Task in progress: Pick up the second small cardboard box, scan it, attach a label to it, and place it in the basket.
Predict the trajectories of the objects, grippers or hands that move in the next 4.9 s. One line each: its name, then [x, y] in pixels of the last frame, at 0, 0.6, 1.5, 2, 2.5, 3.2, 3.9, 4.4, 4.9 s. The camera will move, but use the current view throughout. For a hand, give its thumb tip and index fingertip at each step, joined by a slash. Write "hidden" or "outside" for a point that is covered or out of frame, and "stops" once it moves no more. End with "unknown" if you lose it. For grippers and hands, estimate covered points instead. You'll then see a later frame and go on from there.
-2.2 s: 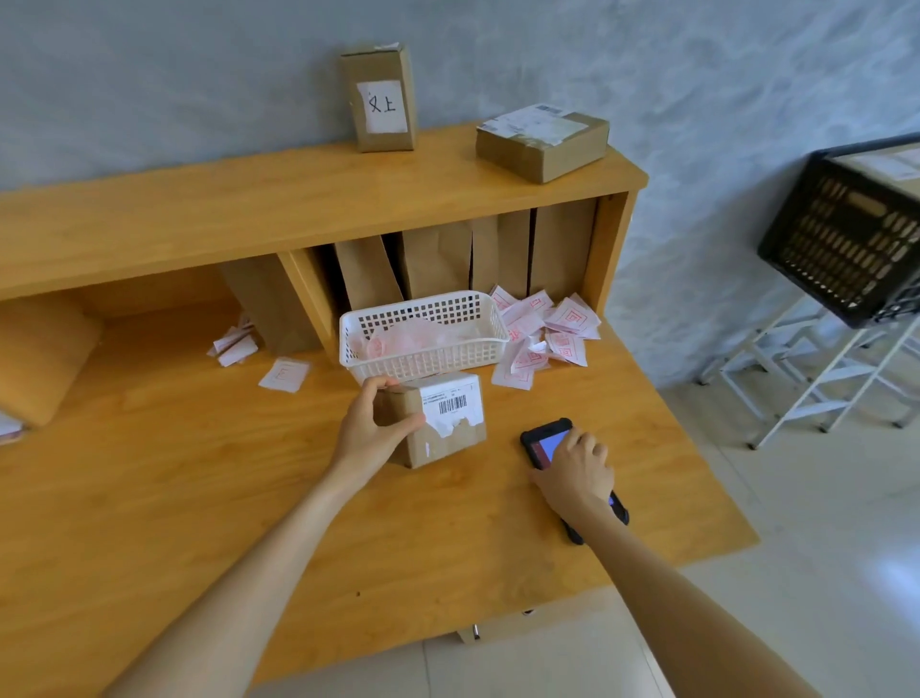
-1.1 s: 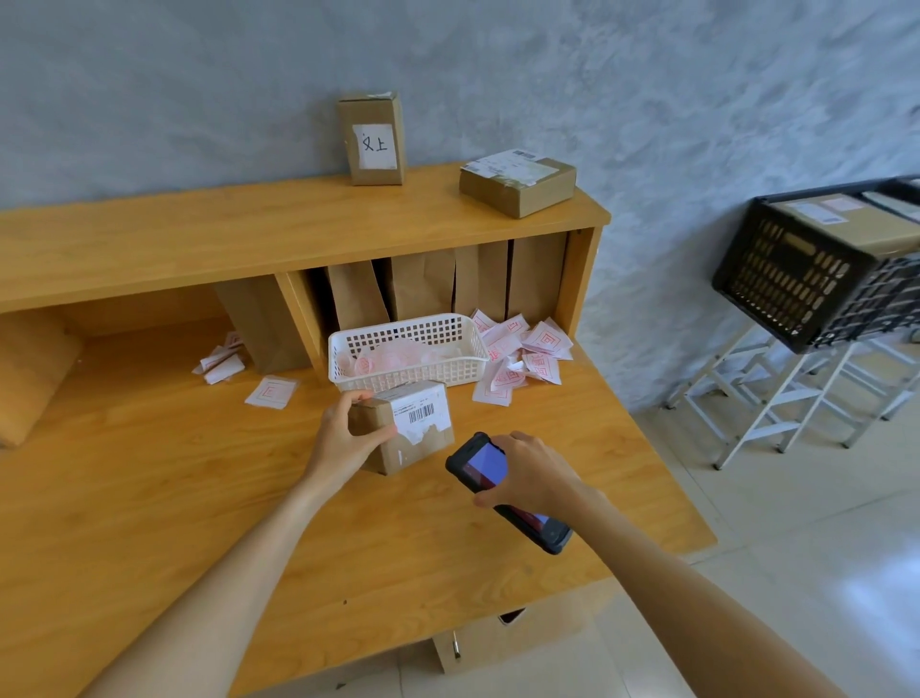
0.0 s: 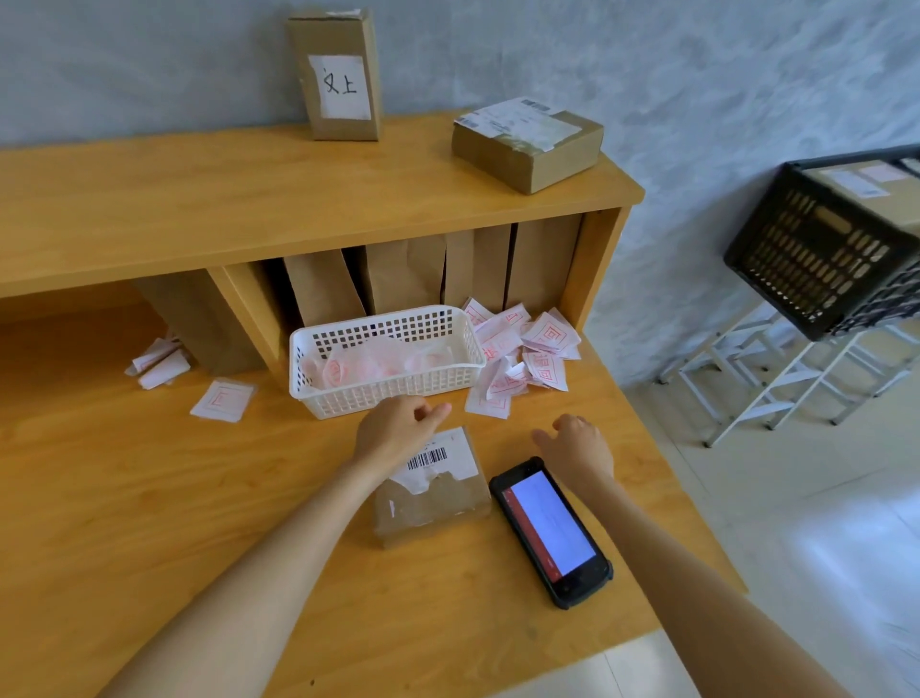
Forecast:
white label with red characters: [545, 370] [545, 370] [525, 378] [530, 380] [534, 415] [534, 415] [525, 416] [524, 418] [498, 405]
left hand: [447, 400]/[429, 431] [462, 402]/[442, 433] [462, 400]/[443, 431] [467, 403]/[447, 432] [478, 406]/[459, 429] [475, 403]/[459, 425] [474, 403]/[459, 425] [516, 414]/[502, 410] [475, 400]/[482, 397]
right hand: [539, 427]/[556, 430] [559, 372]/[566, 364] [547, 377]/[542, 381] [545, 374]/[547, 377] [538, 388]/[546, 361] [535, 349]/[540, 334] [513, 392]/[510, 389] [516, 396]/[513, 394] [531, 400]/[512, 396]

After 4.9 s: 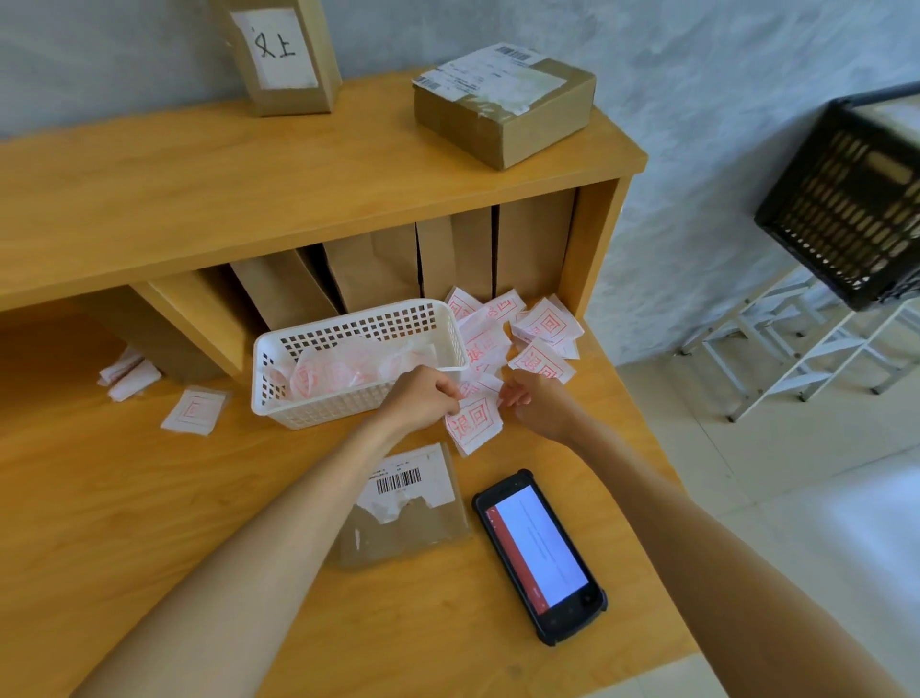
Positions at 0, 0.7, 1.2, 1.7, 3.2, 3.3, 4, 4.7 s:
white label with red characters: [473, 423] [431, 413] [407, 424] [413, 424] [409, 393] [402, 391] [438, 361] [421, 411]
left hand: [456, 408]/[463, 405] [404, 399]/[408, 399] [399, 399]/[402, 398] [406, 393]/[409, 394] [406, 363]/[412, 357] [403, 362]/[411, 360] [305, 350]/[313, 347] [411, 401]/[408, 404]
right hand: [520, 404]/[500, 400] [462, 384]/[457, 381] [428, 389]/[421, 354] [416, 385]/[416, 378] [420, 367]/[414, 357] [419, 365]/[415, 357] [452, 340]/[451, 331] [421, 379]/[406, 352]

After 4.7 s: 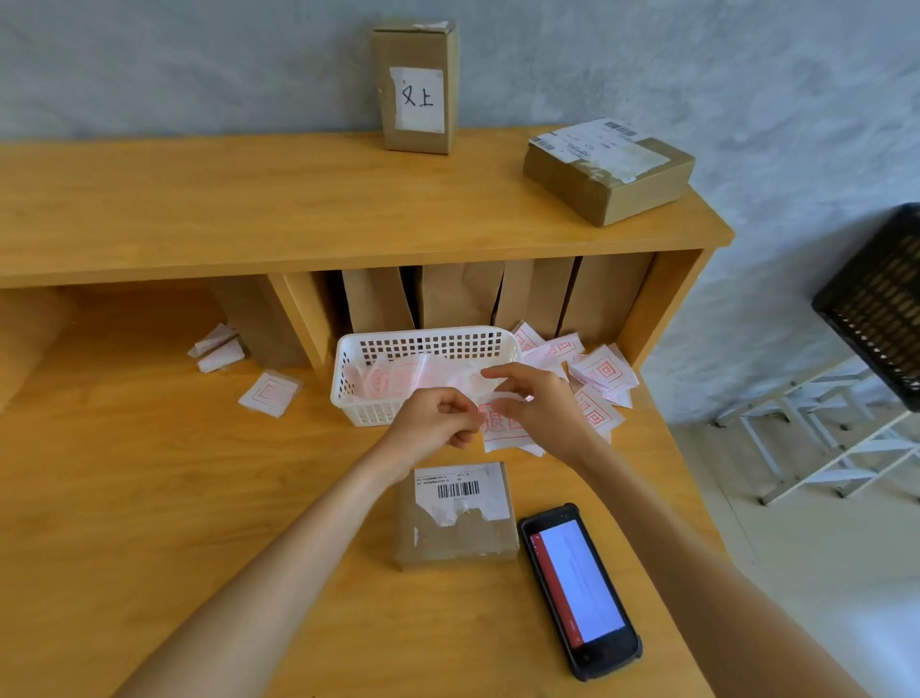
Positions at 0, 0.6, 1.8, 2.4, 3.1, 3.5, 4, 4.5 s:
white label with red characters: [505, 426] [466, 513] [459, 535] [459, 531] stops
left hand: [484, 417]/[479, 420] [439, 488]/[436, 506] [438, 521]/[419, 511] [448, 568]/[432, 503] [427, 563]/[424, 516] [461, 542]/[454, 481] [444, 544]/[435, 481] [424, 485]/[422, 486]
right hand: [494, 399]/[483, 372] [486, 494]/[507, 514] [478, 503]/[505, 498] [464, 561]/[493, 507] [487, 546]/[495, 511] [475, 599]/[472, 495] [499, 591]/[489, 494] [565, 499]/[564, 452]

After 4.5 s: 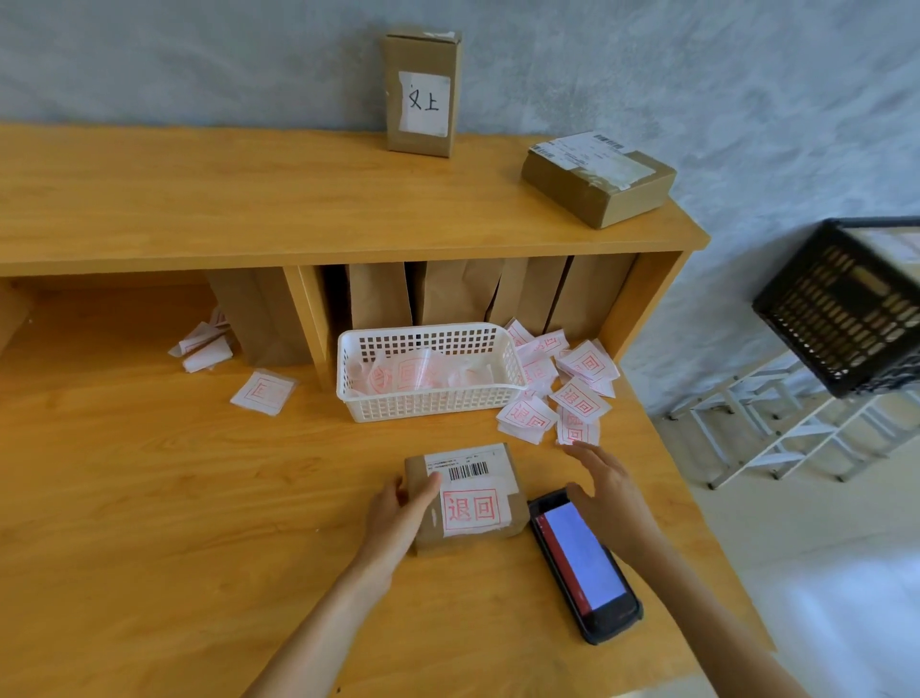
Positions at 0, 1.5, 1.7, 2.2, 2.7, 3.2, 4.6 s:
small cardboard box with torn barcode label: [467, 495] outside outside outside outside outside outside
white label with red characters: [471, 508] outside outside outside outside outside outside
left hand: [441, 472]/[434, 475] outside outside outside outside outside outside
right hand: [569, 479]/[565, 437] outside outside outside outside outside outside

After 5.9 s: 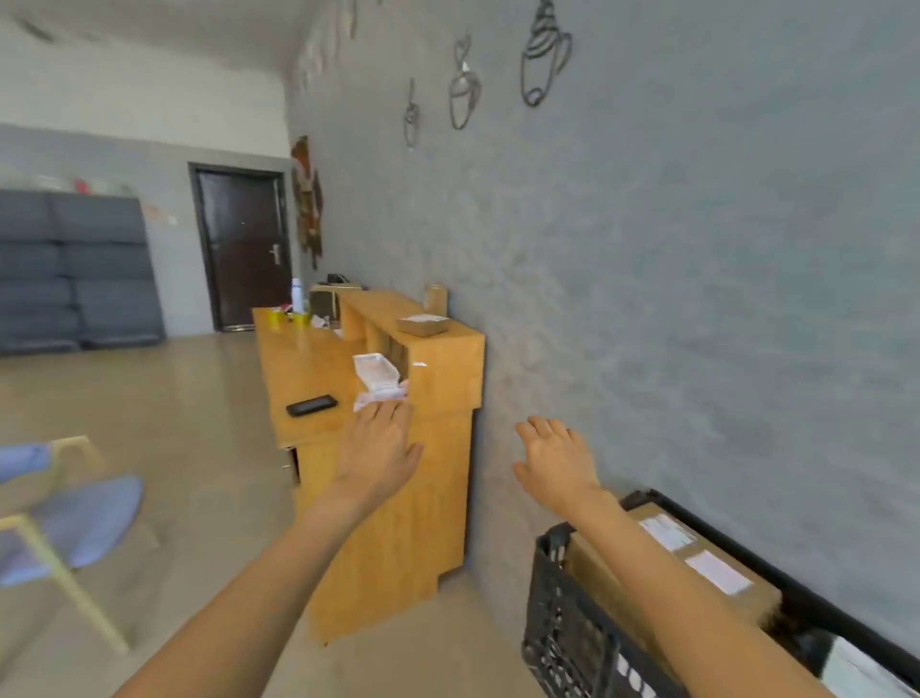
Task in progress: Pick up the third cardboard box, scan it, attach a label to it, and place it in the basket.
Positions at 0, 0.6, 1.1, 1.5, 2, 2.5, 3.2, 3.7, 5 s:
flat cardboard box with large shipping label: [423, 325] [423, 325] [423, 325] [423, 325] [423, 325] [423, 325] [423, 325] [422, 327] [355, 307]
left hand: [421, 442]/[408, 408] [262, 350]/[253, 324] [182, 355]/[175, 332] [237, 294]/[237, 280] [326, 290]/[331, 279] [398, 293]/[405, 291] [424, 287]/[434, 288] [420, 315]/[431, 322] [362, 289]/[372, 293]
right hand: [520, 453]/[519, 420] [316, 361]/[316, 347] [256, 324]/[257, 311] [273, 294]/[277, 281] [346, 293]/[353, 282] [403, 304]/[414, 297] [425, 302]/[438, 295] [420, 313]/[433, 307] [362, 307]/[363, 311]

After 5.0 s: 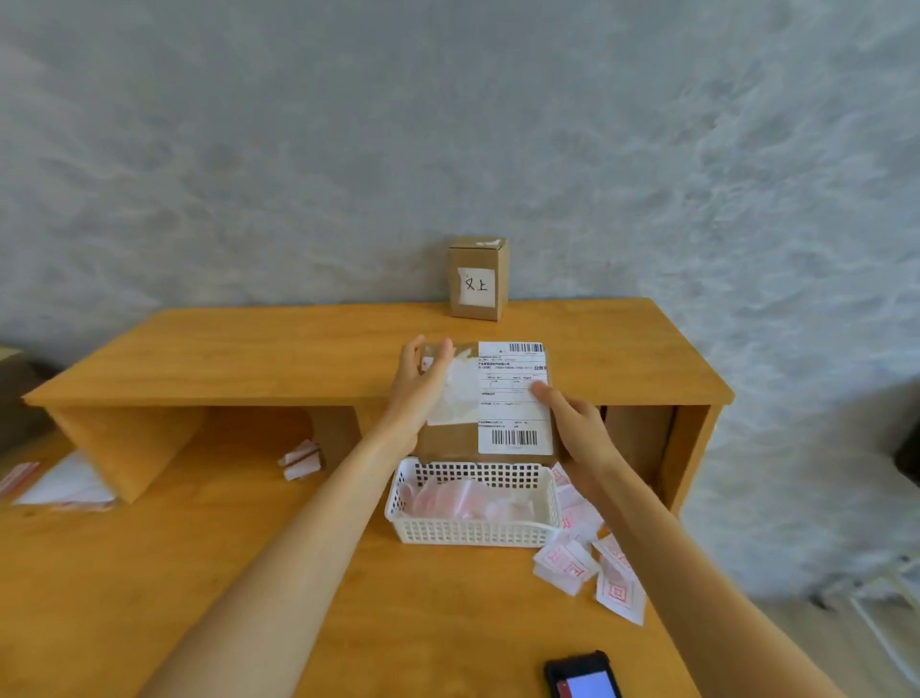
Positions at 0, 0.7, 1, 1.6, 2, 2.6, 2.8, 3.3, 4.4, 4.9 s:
black handheld scanner: [585, 682] outside outside outside outside outside outside stops
flat cardboard box with large shipping label: [486, 402] [431, 598] [420, 604] [415, 589] [417, 588] [442, 642] [461, 638] [491, 612] stops
white label with red characters: [615, 558] [615, 558] [615, 558] [615, 558] [615, 558] [615, 558] [615, 558] [615, 558] [609, 542] [608, 535]
left hand: [449, 336]/[432, 333] [404, 524]/[403, 533] [399, 534]/[395, 537] [398, 522]/[391, 514] [399, 521]/[391, 513] [416, 568]/[413, 583] [429, 568]/[426, 587] [451, 553]/[450, 572] [457, 564]/[447, 563] [528, 537]/[530, 542]
right hand: [532, 387]/[520, 398] outside/[619, 697] outside/[606, 692] outside/[524, 687] outside/[540, 681] outside/[604, 687] [565, 679]/[621, 675] [646, 566]/[656, 581] [639, 547]/[639, 541] [634, 536]/[631, 538]

